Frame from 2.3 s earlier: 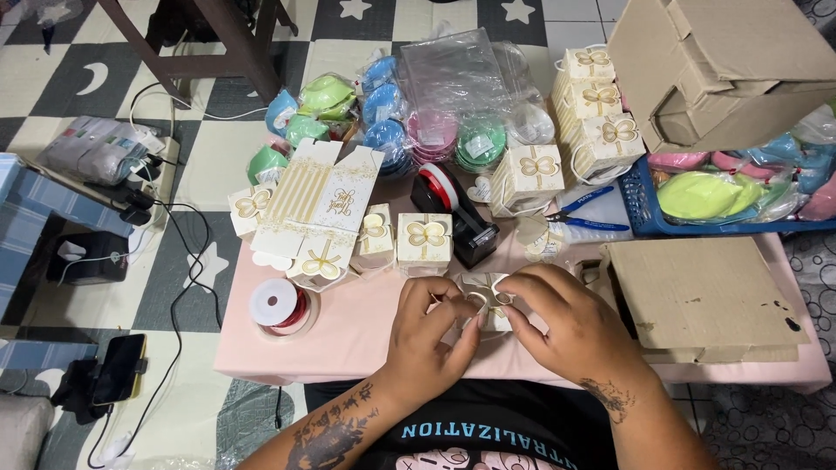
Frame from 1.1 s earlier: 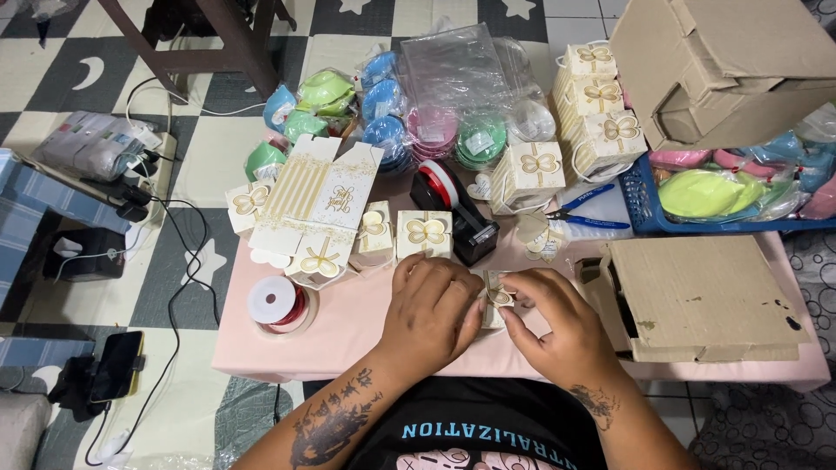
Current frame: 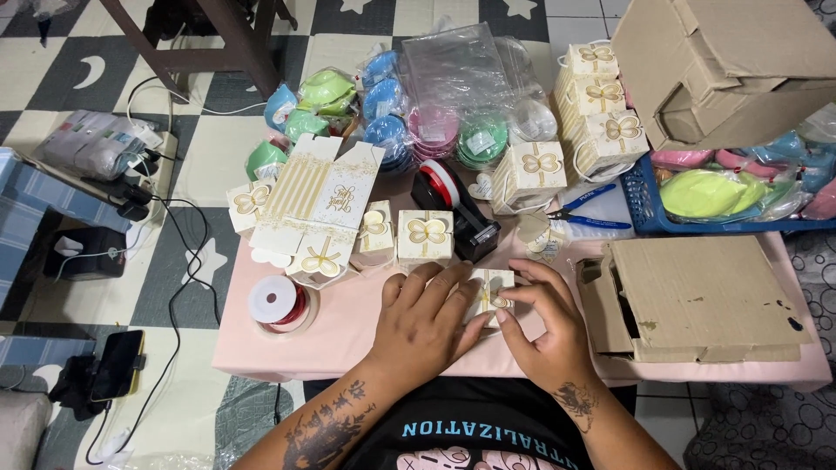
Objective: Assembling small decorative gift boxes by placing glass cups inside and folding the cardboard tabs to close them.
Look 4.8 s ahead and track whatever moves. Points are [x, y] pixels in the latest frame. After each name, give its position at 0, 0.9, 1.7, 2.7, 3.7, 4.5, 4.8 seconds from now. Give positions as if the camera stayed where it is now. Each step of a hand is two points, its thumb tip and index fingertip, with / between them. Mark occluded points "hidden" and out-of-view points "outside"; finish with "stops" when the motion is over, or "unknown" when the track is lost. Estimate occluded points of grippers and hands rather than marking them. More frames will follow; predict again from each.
left hand: [491, 309]/[471, 284] [483, 298]/[484, 275] [486, 323]/[487, 271] [478, 288]/[483, 278] [481, 291]/[489, 279] [485, 293]/[494, 279] [482, 290]/[485, 284]
right hand: [501, 310]/[503, 295] [493, 302]/[500, 265] [497, 314]/[500, 275] [496, 311]/[500, 303] [493, 317]/[496, 308] stops

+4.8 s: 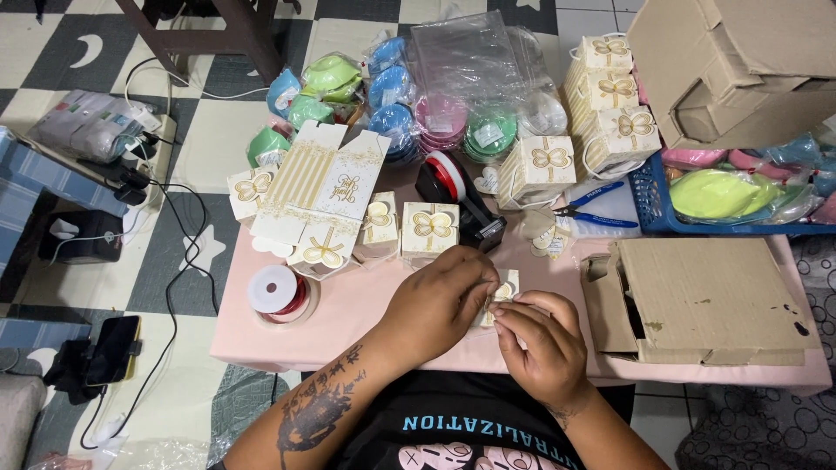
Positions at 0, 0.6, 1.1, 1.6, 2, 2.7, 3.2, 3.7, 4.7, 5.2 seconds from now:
cream gift box with gold bow: [500, 295] [491, 296] [490, 297] [490, 295] [496, 302] [492, 303] [490, 302] [490, 305] stops
left hand: [489, 287]/[492, 280] [471, 302]/[478, 286] [479, 313]/[479, 283] [483, 294]/[470, 255] [481, 305]/[466, 256] [481, 310]/[466, 255] [479, 307]/[461, 253] [477, 304]/[470, 260] [492, 307]/[475, 268] [454, 295]/[482, 275]
right hand: [499, 321]/[498, 310] [504, 317]/[502, 294] [503, 316]/[505, 295] [512, 304]/[503, 302] [511, 302]/[506, 272] [513, 302]/[498, 261] [503, 318]/[526, 258] [503, 319]/[512, 261] [511, 311]/[514, 257] [512, 313]/[512, 258]

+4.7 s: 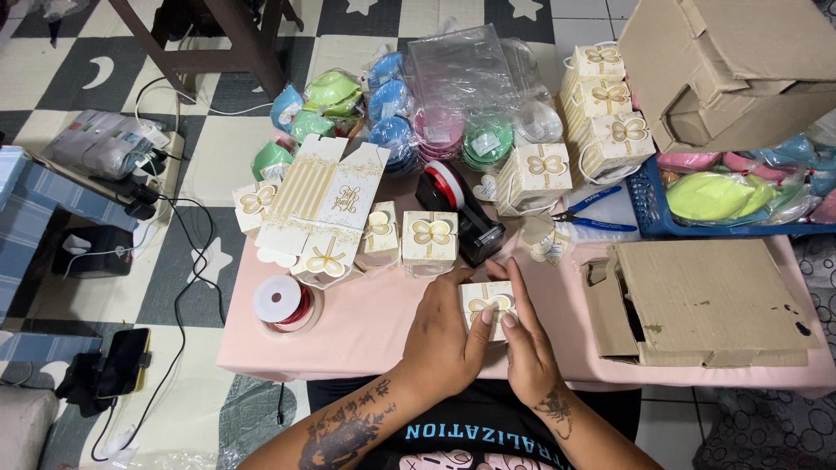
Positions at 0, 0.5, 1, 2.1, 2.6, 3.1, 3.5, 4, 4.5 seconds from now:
left hand: [489, 310]/[472, 273] [451, 299]/[479, 279] [453, 303]/[474, 281] [465, 302]/[474, 284] stops
right hand: [508, 314]/[511, 261] [509, 316]/[508, 262] [509, 321]/[507, 274] [504, 309]/[508, 265] [499, 298]/[499, 259] [510, 276]/[501, 237] [486, 210]/[482, 220] [478, 222]/[484, 225] [480, 216]/[486, 222]

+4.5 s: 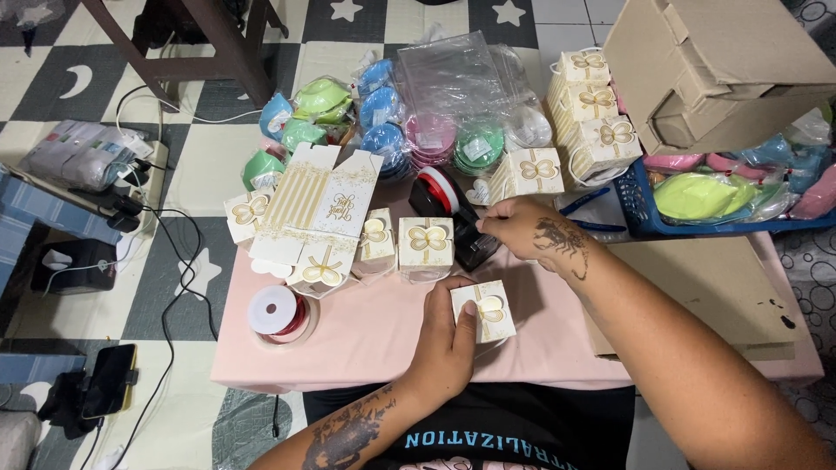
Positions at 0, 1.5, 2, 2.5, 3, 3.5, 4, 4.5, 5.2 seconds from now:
left hand: [468, 304]/[472, 289] [468, 305]/[472, 289] [467, 305]/[470, 289] [467, 305]/[471, 289] [469, 303]/[473, 286] [475, 315]/[473, 293] [475, 318]/[474, 309] [474, 319]/[465, 304] [470, 319]/[473, 311]
right hand: [476, 222]/[481, 227] [501, 253]/[495, 252] [493, 248]/[490, 254] [492, 252]/[489, 254] [516, 300]/[512, 293] [507, 335]/[502, 332] [507, 331]/[497, 325] [504, 329]/[504, 311] [502, 331]/[504, 307]

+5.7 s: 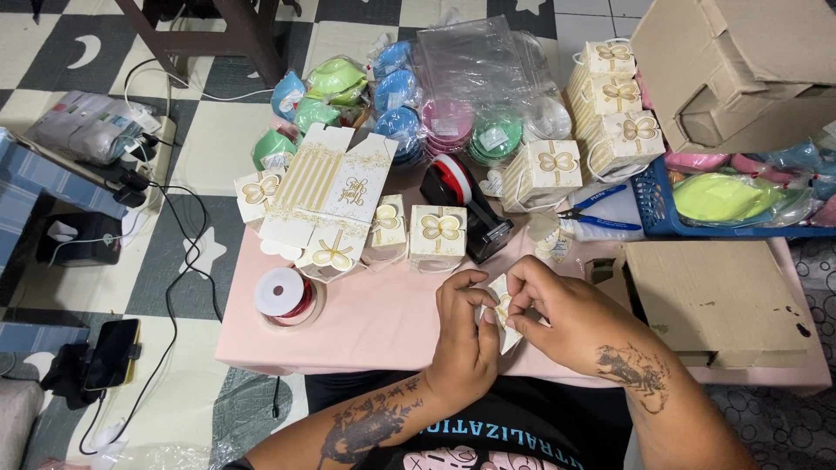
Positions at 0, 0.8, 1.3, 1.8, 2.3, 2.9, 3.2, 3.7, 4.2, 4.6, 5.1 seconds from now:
cream gift box with gold bow: [500, 313] [503, 309] [504, 310] [510, 313] [507, 313] [504, 316] [498, 316] [547, 275] [550, 232] [551, 230] [563, 231]
left hand: [483, 312]/[492, 307] [483, 310]/[491, 306] [482, 310]/[490, 306] [522, 364]/[507, 317] [519, 346]/[507, 311] [489, 354]/[479, 295] [473, 354]/[457, 292] [459, 345]/[459, 297] [461, 345]/[468, 307] [461, 345]/[469, 309] [450, 345]/[465, 335]
right hand: [514, 325]/[517, 295] [508, 316]/[525, 286] [516, 317]/[539, 294] [526, 325]/[540, 309] [528, 319]/[532, 309] [523, 350]/[513, 276] [519, 348]/[488, 276] [569, 310]/[550, 248] [574, 257]/[562, 208] [573, 257]/[563, 201] [508, 319]/[506, 285]

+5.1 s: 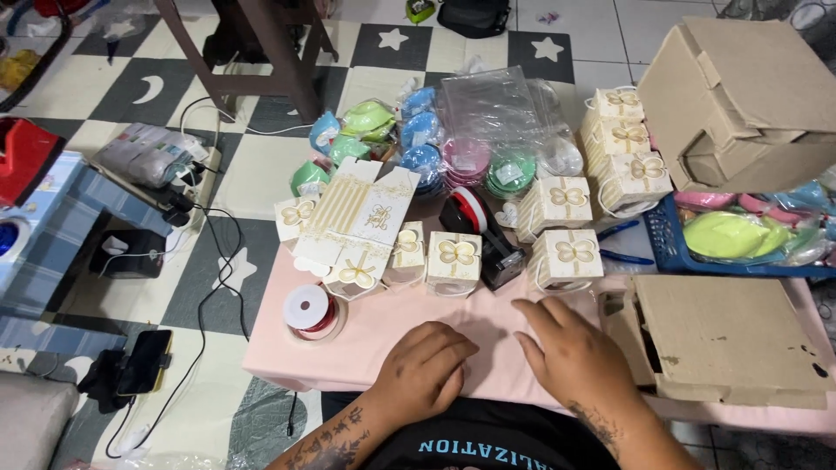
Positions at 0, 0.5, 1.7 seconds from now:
flat cream and gold box template: [355, 223] [356, 218] [528, 316]
left hand: [460, 357]/[474, 349] [374, 271]/[370, 245] [485, 361]/[466, 298]
right hand: [517, 339]/[516, 306] [498, 350]/[498, 327] [528, 341]/[524, 320]

